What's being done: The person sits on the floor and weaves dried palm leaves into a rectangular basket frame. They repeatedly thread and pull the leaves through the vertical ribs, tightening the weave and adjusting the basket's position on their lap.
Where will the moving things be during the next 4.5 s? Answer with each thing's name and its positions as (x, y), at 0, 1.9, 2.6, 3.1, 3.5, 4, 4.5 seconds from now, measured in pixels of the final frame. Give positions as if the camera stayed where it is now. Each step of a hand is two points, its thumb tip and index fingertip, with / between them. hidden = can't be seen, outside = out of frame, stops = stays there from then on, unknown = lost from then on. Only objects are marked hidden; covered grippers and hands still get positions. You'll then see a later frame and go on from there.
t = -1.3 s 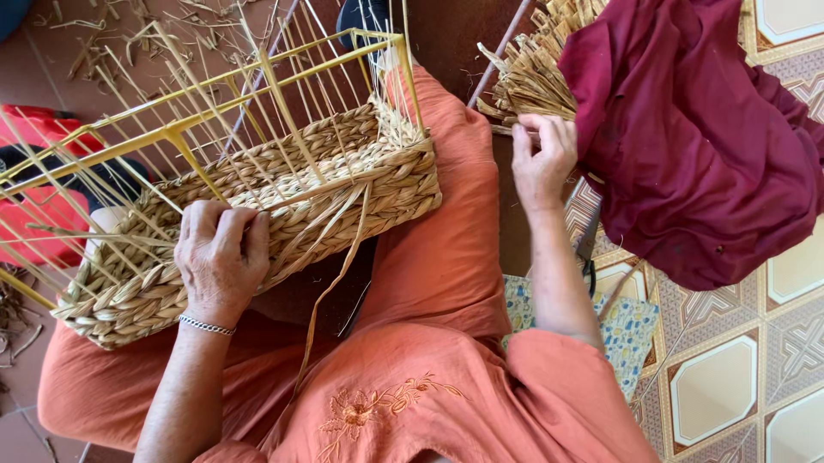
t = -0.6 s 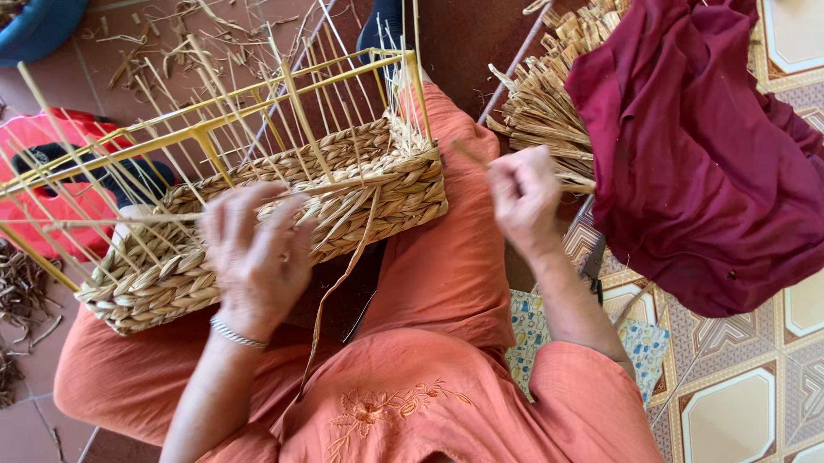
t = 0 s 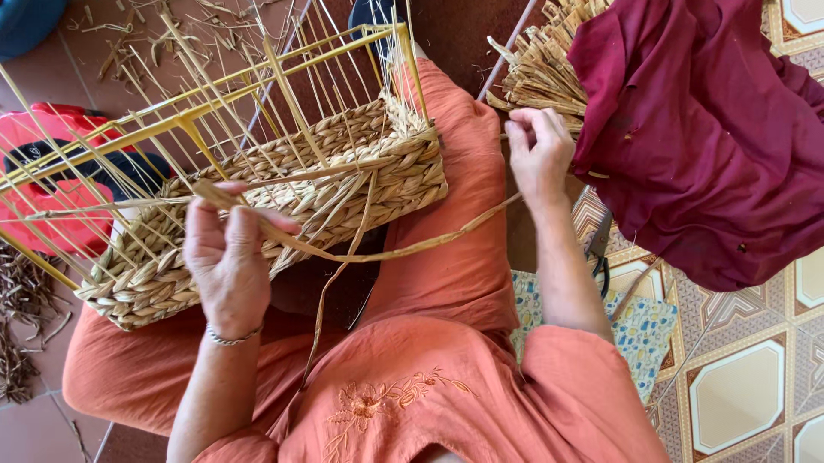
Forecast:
woven basket with yellow wire frame: (255, 174) (223, 179) (229, 178) (237, 178) (223, 179) (233, 176) (237, 176)
dried palm leaf strand: (399, 252) (148, 197) (196, 218) (204, 217) (168, 225) (204, 232) (183, 228)
left hand: (241, 208)/(249, 196) outside (357, 177)/(352, 163) (316, 217)/(314, 201) (277, 159)/(270, 164) (331, 188)/(326, 162) (340, 121)/(329, 119)
right hand: (503, 130)/(505, 123) (360, 145)/(362, 135) (364, 138)/(370, 135) (353, 134)/(335, 127) (349, 161)/(336, 146) (352, 146)/(348, 135) (358, 147)/(351, 141)

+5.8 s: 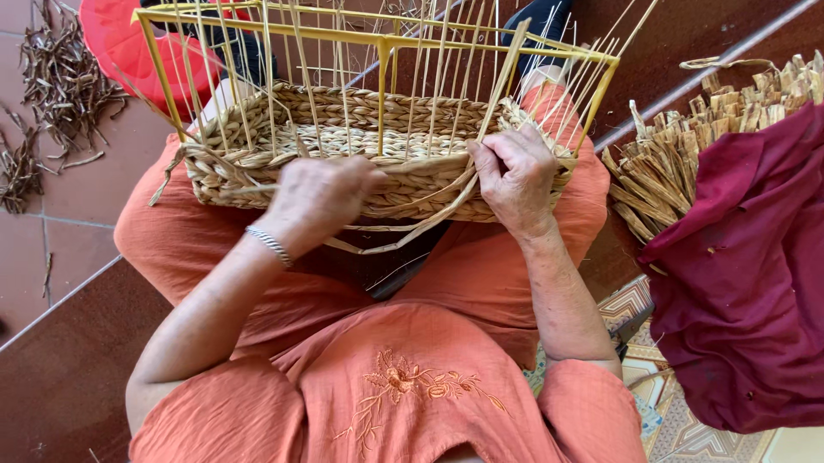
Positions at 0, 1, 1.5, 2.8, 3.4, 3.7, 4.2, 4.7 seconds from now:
dried palm leaf strand: (303, 167) (287, 191) (298, 215) (304, 175) (256, 185) (269, 205) (259, 253) (244, 251)
left hand: (376, 179)/(355, 191) (422, 199)/(437, 178) (433, 111)/(433, 122) (191, 205)/(194, 190) (364, 174)/(370, 150) (415, 165)/(419, 147) (419, 196)/(427, 183) (362, 188)/(368, 175)
right hand: (470, 142)/(480, 146) (466, 160)/(470, 147) (465, 148)/(464, 134) (449, 136)/(464, 123) (431, 171)/(426, 154) (446, 152)/(447, 144) (430, 150)/(430, 138) (426, 144)/(434, 149)

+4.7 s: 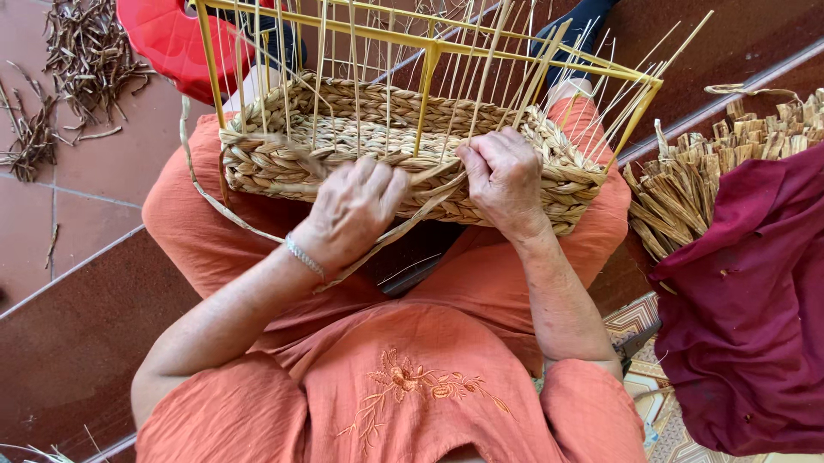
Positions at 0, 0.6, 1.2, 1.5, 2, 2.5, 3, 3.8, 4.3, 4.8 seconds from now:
dried palm leaf strand: (273, 238) (253, 239) (261, 246) (295, 249) (328, 244) (313, 236) (266, 228) (272, 219) hidden hidden
dried palm leaf strand: hidden hidden hidden (671, 254) (438, 218) (300, 143) (282, 137) (301, 146) (305, 55) (302, 93)
left hand: (391, 185)/(398, 173) (403, 220)/(410, 195) (401, 214)/(402, 197) (468, 240)/(478, 214) (258, 153)/(300, 161) (230, 99)/(217, 86) (452, 167)/(447, 155) (384, 202)/(377, 197) (422, 197)/(434, 176) (412, 110)/(423, 131)
right hand: (459, 148)/(467, 153) (552, 184)/(565, 181) (675, 212)/(675, 212) (607, 220)/(611, 225) (446, 212)/(453, 203) (467, 153)/(472, 143) (470, 181)/(478, 177) (460, 150)/(450, 140) (462, 152)/(464, 142) (460, 144)/(459, 131)

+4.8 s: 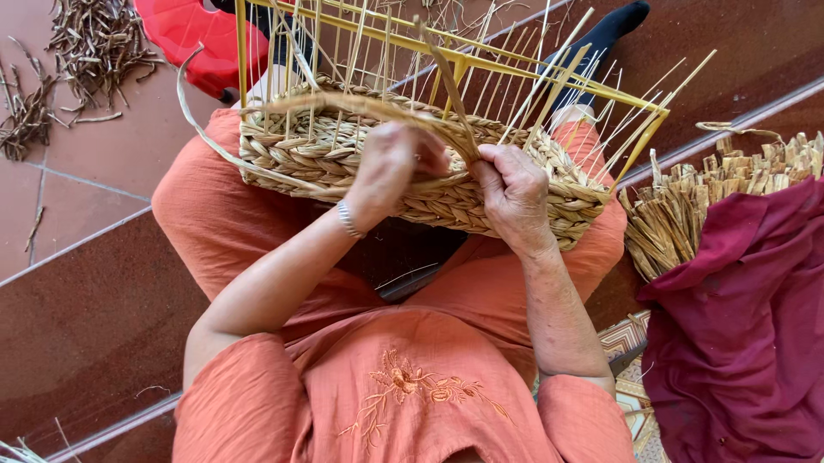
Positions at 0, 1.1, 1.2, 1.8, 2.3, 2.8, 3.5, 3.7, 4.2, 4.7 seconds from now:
dried palm leaf strand: (328, 100) (297, 206) (329, 173) (316, 154) (322, 77) (340, 68) hidden hidden hidden hidden
short dried palm leaf piece: hidden hidden hidden hidden hidden hidden (463, 77) (462, 76) (424, 90) (446, 76)
left hand: (432, 125)/(441, 146) (343, 215)/(343, 217) (303, 178)/(310, 175) (391, 197)/(393, 188) (427, 195)/(444, 172) (436, 132)/(455, 115) (417, 173)/(418, 137) (387, 143)/(394, 149) (329, 140)/(337, 139) (292, 131)/(297, 138)
right hand: (474, 161)/(475, 148) (462, 148)/(470, 156) (461, 149)/(470, 153) (448, 194)/(442, 158) (452, 147)/(456, 146) (458, 135)/(455, 128) (462, 139)/(471, 123) (467, 138)/(471, 125) (472, 165)/(476, 144) (606, 183)/(614, 177)

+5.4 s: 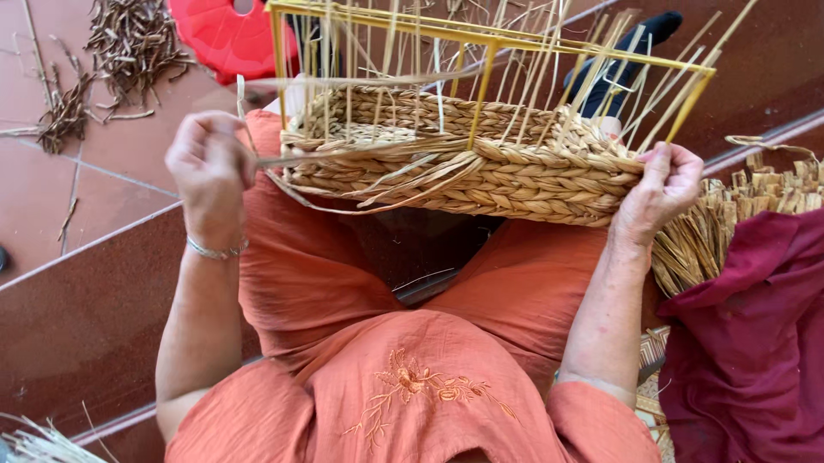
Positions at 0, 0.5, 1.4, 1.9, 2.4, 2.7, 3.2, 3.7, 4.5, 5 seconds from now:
left hand: (213, 124)/(231, 131) (260, 95)/(287, 93) (421, 213)/(419, 187) (408, 160)/(409, 154) (439, 148)/(435, 143) (444, 140)/(430, 138) (425, 146)/(413, 134) (427, 207)/(420, 170) (406, 172)/(398, 165) (404, 171)/(395, 167)
right hand: (665, 145)/(663, 148) (674, 143)/(671, 149) (519, 161)/(513, 150) (456, 179)/(449, 151) (461, 163)/(454, 150) (464, 161)/(457, 148) (461, 162)/(452, 151) (445, 160)/(442, 152) (470, 246)/(465, 234) unknown

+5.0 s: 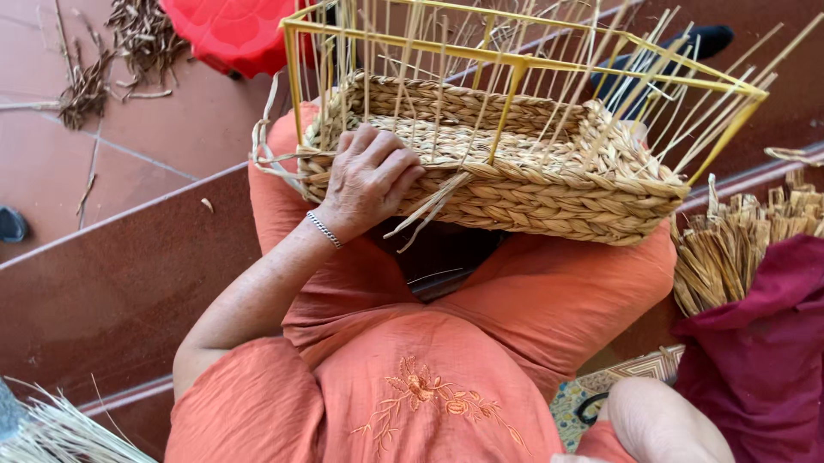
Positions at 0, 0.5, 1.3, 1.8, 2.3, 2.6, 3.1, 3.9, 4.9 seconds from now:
woven basket with yellow wire frame: (492, 136) (493, 150) (481, 164) (494, 151) (477, 134) (480, 131) (479, 134) (469, 123) (479, 128)
dried palm leaf strand: hidden hidden (693, 279) (566, 301) (182, 203) (259, 168) (340, 169) (295, 163) (317, 216)
left hand: (420, 170)/(410, 165) (412, 179)/(407, 175) (394, 188)/(391, 185) (443, 266)/(441, 231) outside (357, 170)/(349, 157) (455, 177)/(452, 166) (406, 149)/(393, 115) (390, 204)/(420, 187)

